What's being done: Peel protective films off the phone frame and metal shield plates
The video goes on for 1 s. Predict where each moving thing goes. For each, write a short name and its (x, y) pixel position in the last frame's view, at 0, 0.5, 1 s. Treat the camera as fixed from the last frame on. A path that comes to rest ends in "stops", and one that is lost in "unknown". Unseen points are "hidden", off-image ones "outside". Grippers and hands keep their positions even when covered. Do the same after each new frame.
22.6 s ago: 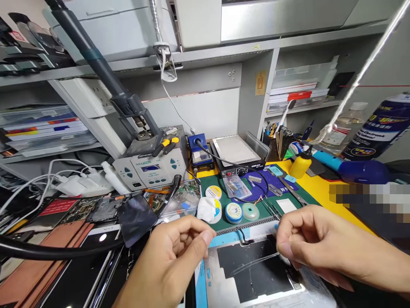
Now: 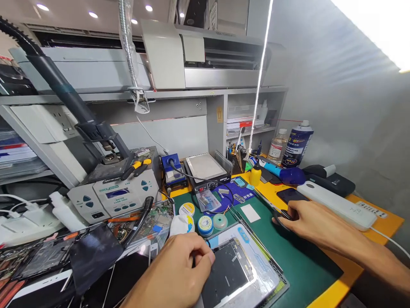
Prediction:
black-handled scissors: (274, 210) (267, 203) (260, 197)

